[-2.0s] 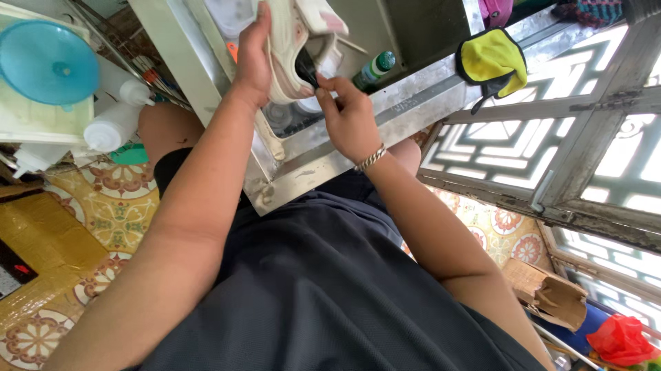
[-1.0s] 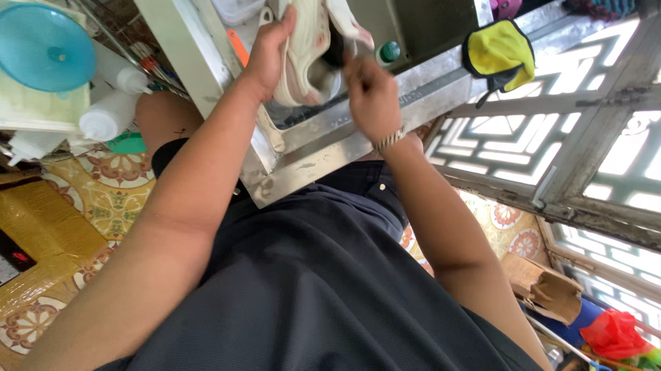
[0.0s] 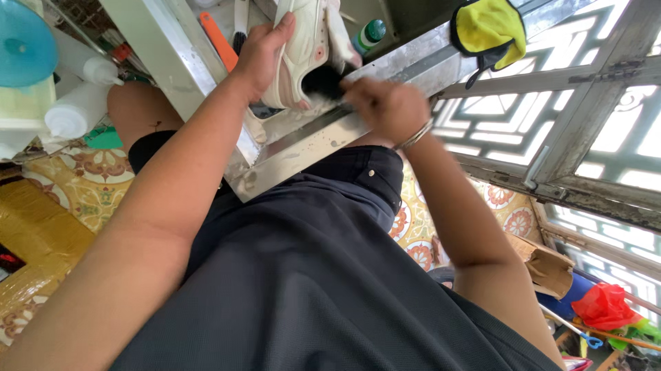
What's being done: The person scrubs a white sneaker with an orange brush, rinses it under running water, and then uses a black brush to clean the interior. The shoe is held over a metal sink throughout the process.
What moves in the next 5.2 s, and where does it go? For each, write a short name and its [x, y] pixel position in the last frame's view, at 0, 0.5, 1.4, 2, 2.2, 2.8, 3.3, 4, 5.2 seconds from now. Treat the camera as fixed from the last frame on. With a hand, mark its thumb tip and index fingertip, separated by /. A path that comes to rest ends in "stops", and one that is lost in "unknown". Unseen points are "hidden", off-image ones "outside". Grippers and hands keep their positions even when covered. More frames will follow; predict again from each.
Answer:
white and pink sneaker: [299, 52] [302, 49] [302, 51] [304, 53] [305, 54] [304, 55] [308, 55] [308, 56] [314, 55]
black scrubbing brush: [330, 83] [332, 74] [334, 74] [336, 81] [355, 75] [343, 70] [325, 81] [322, 80] [319, 114]
left hand: [289, 13]/[312, 26] [290, 13]/[315, 28] [294, 12]/[319, 29] [295, 10]/[318, 23] [297, 15]/[317, 31] [296, 20]/[316, 35] [298, 20]/[316, 25] [296, 14]/[317, 17] [298, 34]/[308, 25]
right hand: [348, 91]/[351, 84] [346, 91]/[347, 80] [348, 91]/[348, 79] [355, 100]/[357, 88] [363, 85]/[367, 74] [364, 78]/[359, 64] [350, 87]/[346, 76] [347, 86]/[342, 75] [332, 120]/[327, 114]

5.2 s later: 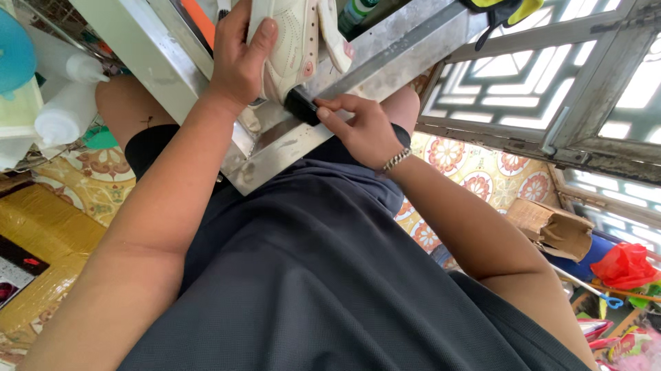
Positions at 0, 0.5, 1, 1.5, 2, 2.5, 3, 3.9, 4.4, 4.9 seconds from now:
white and pink sneaker: [291, 45] [237, 20] outside outside outside [276, 8] [253, 6] [264, 18] [259, 19] [279, 125]
black scrubbing brush: [306, 107] outside outside [332, 4] [271, 16] [275, 24] [278, 31] [296, 50] [281, 34] [304, 130]
left hand: [270, 24]/[282, 13] outside outside outside outside outside outside outside outside [283, 85]/[282, 100]
right hand: [320, 112]/[315, 105] [365, 10]/outside [297, 48]/[301, 36] [366, 29]/[361, 7] [287, 30]/[284, 15] outside [299, 33]/[293, 17] [309, 20]/[310, 3] [295, 53]/[295, 38] [338, 133]/[324, 117]

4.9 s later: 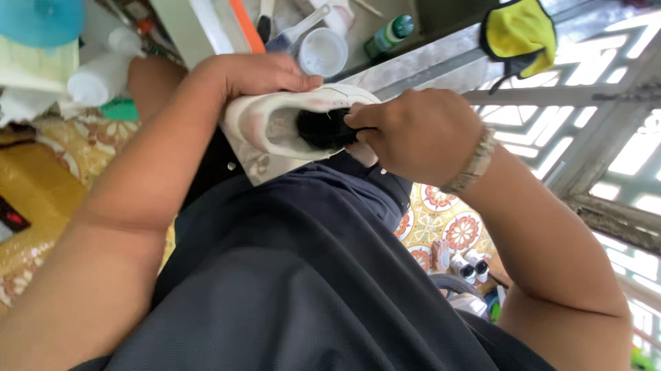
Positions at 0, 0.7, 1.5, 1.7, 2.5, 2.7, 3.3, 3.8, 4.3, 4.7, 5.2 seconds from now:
white and pink sneaker: [305, 121] [304, 148] [301, 148] [305, 150] [307, 149] [295, 146] [300, 147] [292, 148] [299, 152] stops
black scrubbing brush: [333, 127] [314, 150] [306, 150] [314, 154] [318, 151] [280, 142] [306, 150] [275, 146] [312, 155] [315, 154] [304, 149]
left hand: [320, 84]/[312, 98] [272, 176]/[285, 122] [274, 178]/[287, 125] [271, 179]/[285, 124] [273, 177]/[285, 123] [270, 178]/[286, 121] [273, 175]/[283, 122] [269, 178]/[282, 125] [270, 177]/[282, 125] stops
right hand: [364, 137]/[354, 119] [359, 158]/[330, 139] [352, 165]/[322, 142] [362, 163]/[330, 141] [359, 160]/[328, 141] [332, 159]/[299, 139] [345, 161]/[319, 141] [325, 167]/[294, 147] [352, 164]/[326, 147] [354, 168]/[327, 145] [341, 160]/[310, 140]

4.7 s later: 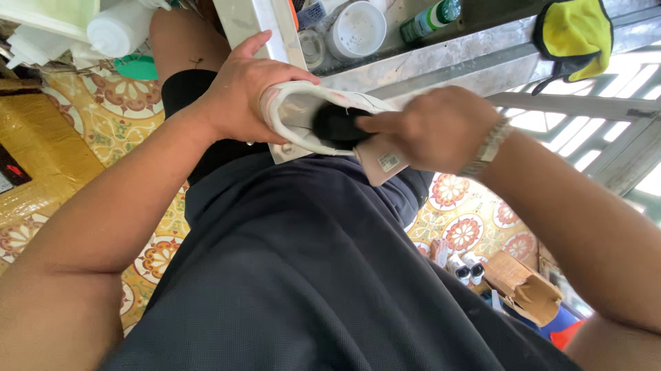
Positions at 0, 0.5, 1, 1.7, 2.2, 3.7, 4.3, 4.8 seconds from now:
white and pink sneaker: [328, 118] [332, 116] [325, 105] [324, 105] [333, 112] [335, 104] [334, 101] [336, 108]
black scrubbing brush: [346, 125] [335, 117] [310, 103] [309, 99] [345, 117] [347, 108] [325, 98] [350, 111]
left hand: [296, 143]/[315, 88] [298, 140]/[318, 86] [297, 136]/[316, 77] [295, 136]/[314, 76] [299, 137]/[315, 83] [301, 130]/[317, 76] [298, 129]/[320, 70] [298, 130]/[317, 76]
right hand: [385, 144]/[360, 116] [373, 133]/[343, 108] [363, 133]/[327, 103] [366, 135]/[328, 100] [386, 140]/[355, 113] [387, 135]/[355, 107] [373, 135]/[341, 100] [388, 141]/[356, 106]

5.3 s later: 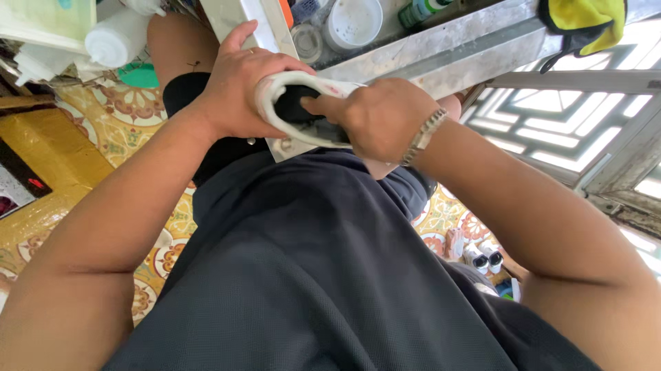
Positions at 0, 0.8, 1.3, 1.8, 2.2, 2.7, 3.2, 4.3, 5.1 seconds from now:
white and pink sneaker: [320, 109] [316, 110] [327, 111] [328, 112] [325, 113] [314, 109] [319, 103] [307, 54] outside
black scrubbing brush: [299, 104] [299, 108] [341, 120] [337, 116] [327, 112] [298, 104] [304, 106] [415, 16] [343, 28]
left hand: [295, 134]/[308, 77] [293, 135]/[303, 81] [295, 134]/[303, 81] [298, 134]/[306, 82] [296, 134]/[304, 83] [292, 135]/[302, 81] [290, 132]/[299, 69] [240, 38]/[296, 29] outside
right hand: [353, 128]/[314, 99] [357, 142]/[317, 111] [386, 141]/[353, 115] [371, 143]/[348, 109] [374, 137]/[333, 104] [354, 135]/[313, 102] [350, 125]/[308, 102] [347, 81]/[392, 39] [359, 28]/[363, 16]

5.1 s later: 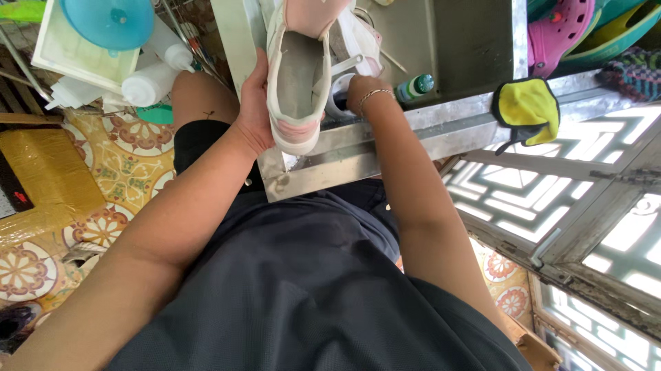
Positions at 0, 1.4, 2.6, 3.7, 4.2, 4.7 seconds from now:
white and pink sneaker: [299, 70] [348, 62] [348, 66] [350, 77] [353, 89] [352, 92]
black scrubbing brush: [342, 100] [363, 95] [376, 65] [367, 115] [387, 113] [378, 127]
left hand: [261, 47]/[314, 58] [335, 23]/[364, 49] [342, 32]/[353, 38] [357, 42]/[356, 45] [367, 55]/[368, 67] [368, 58]/[372, 70]
right hand: [355, 102]/[359, 92] [377, 87]/[377, 74] [372, 88]/[376, 78] [385, 134]/[381, 113] [404, 143]/[397, 122] [395, 153]/[388, 136]

